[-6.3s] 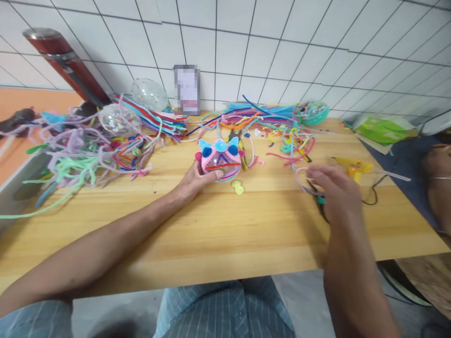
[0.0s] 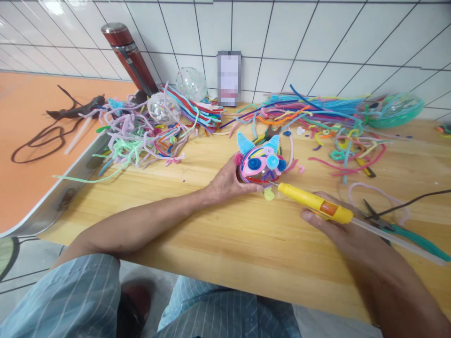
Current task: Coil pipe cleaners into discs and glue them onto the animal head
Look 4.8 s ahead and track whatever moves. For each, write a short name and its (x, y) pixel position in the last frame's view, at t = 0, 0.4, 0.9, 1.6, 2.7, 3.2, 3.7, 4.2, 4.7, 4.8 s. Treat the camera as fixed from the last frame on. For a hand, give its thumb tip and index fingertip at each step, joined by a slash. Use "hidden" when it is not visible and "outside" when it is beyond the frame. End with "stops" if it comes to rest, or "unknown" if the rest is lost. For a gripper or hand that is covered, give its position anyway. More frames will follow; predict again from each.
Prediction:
pipe cleaner animal head with blue ears: (261, 163) (261, 164) (261, 164) (260, 164) (259, 164) (260, 166) (262, 166) (257, 161) (253, 158) (253, 158)
yellow hot glue gun: (317, 204) (318, 204) (316, 204) (317, 204) (332, 202) outside (447, 196) stops
left hand: (266, 190)/(254, 161) (266, 190)/(254, 161) (266, 190)/(256, 161) (267, 192)/(261, 159) (266, 191)/(257, 160) (267, 192)/(261, 161) (267, 193)/(258, 160) (264, 187)/(253, 157) (262, 181)/(248, 156) (262, 182)/(250, 156)
right hand: (301, 209)/(309, 215) (302, 209)/(310, 216) (302, 209)/(310, 217) (300, 211)/(310, 217) (314, 209)/(320, 208) (432, 183)/(435, 193) (423, 208)/outside (272, 201)/(274, 197) (271, 188)/(270, 189) (272, 185)/(272, 187)

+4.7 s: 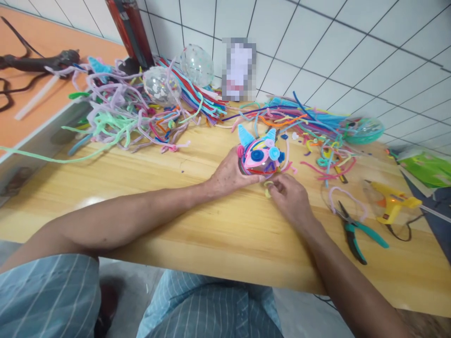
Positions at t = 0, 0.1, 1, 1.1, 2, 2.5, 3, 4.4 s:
yellow coiled pipe cleaner disc: (268, 184) (272, 182) (285, 181) (285, 181) (274, 180) (273, 182) (271, 183) (261, 179)
right hand: (270, 186)/(269, 187) (273, 184)/(272, 186) (285, 183)/(290, 187) (284, 184)/(289, 188) (275, 180)/(278, 187) (273, 181)/(277, 188) (275, 182)/(280, 190) (277, 180)/(281, 166)

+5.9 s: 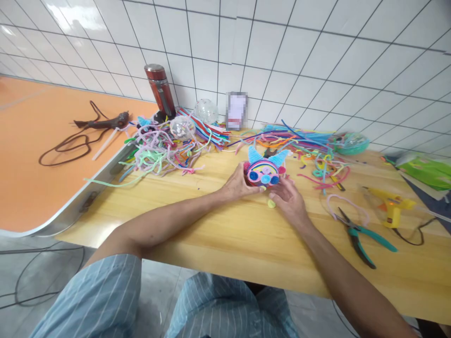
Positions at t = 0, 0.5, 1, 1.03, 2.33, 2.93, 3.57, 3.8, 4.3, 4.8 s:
pipe cleaner animal head with blue ears: (264, 173) (262, 172) (264, 172) (263, 171) (273, 173) (280, 177) (283, 174) (277, 175) (270, 179) (270, 179)
yellow coiled pipe cleaner disc: (262, 189) (262, 188) (263, 188) (262, 187) (276, 180) (297, 173) (306, 185) (292, 189) (276, 193) (269, 196)
left hand: (266, 190)/(252, 165) (266, 190)/(251, 159) (265, 185)/(248, 156) (262, 182)/(248, 156) unknown
right hand: (269, 193)/(274, 174) (270, 194)/(276, 175) (271, 193)/(277, 174) (272, 192)/(278, 175) (286, 185)/(278, 183) (300, 185)/(288, 190) (290, 186)/(284, 181) (287, 188)/(281, 185) (282, 192)/(278, 186) (283, 190)/(277, 182)

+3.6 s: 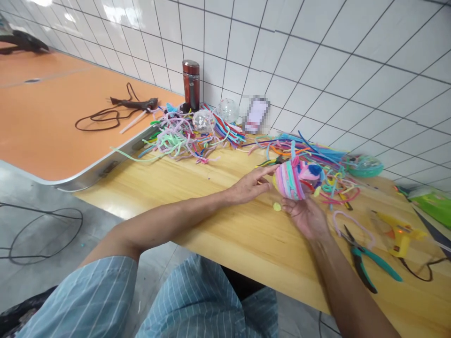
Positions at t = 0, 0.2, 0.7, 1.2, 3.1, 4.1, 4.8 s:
pipe cleaner animal head with blue ears: (295, 178) (289, 178) (281, 181) (280, 182) hidden (276, 189) (274, 183)
yellow coiled pipe cleaner disc: (317, 192) (302, 194) (285, 196) (276, 198) hidden hidden hidden
left hand: (274, 188)/(282, 166) (279, 201)/(282, 165) (276, 203)/(271, 162) (272, 201)/(268, 173) (252, 178)/(261, 175) (269, 181)/(268, 173) (267, 169)/(257, 174)

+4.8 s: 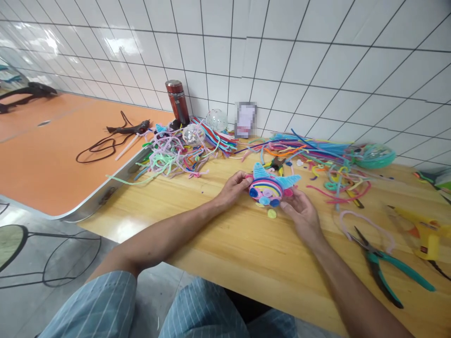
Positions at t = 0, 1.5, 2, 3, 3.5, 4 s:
pipe cleaner animal head with blue ears: (267, 190) (272, 188) (271, 189) (276, 174) stops
yellow coiled pipe cleaner disc: hidden (269, 204) (270, 204) (271, 188) stops
left hand: (255, 178)/(249, 182) (258, 189)/(254, 182) (259, 189)/(256, 182) (271, 180)/(268, 169) (271, 180)/(267, 170) (267, 184)/(264, 171)
right hand: (280, 201)/(284, 189) (285, 200)/(290, 187) (281, 201)/(284, 187) (281, 187)/(286, 179) stops

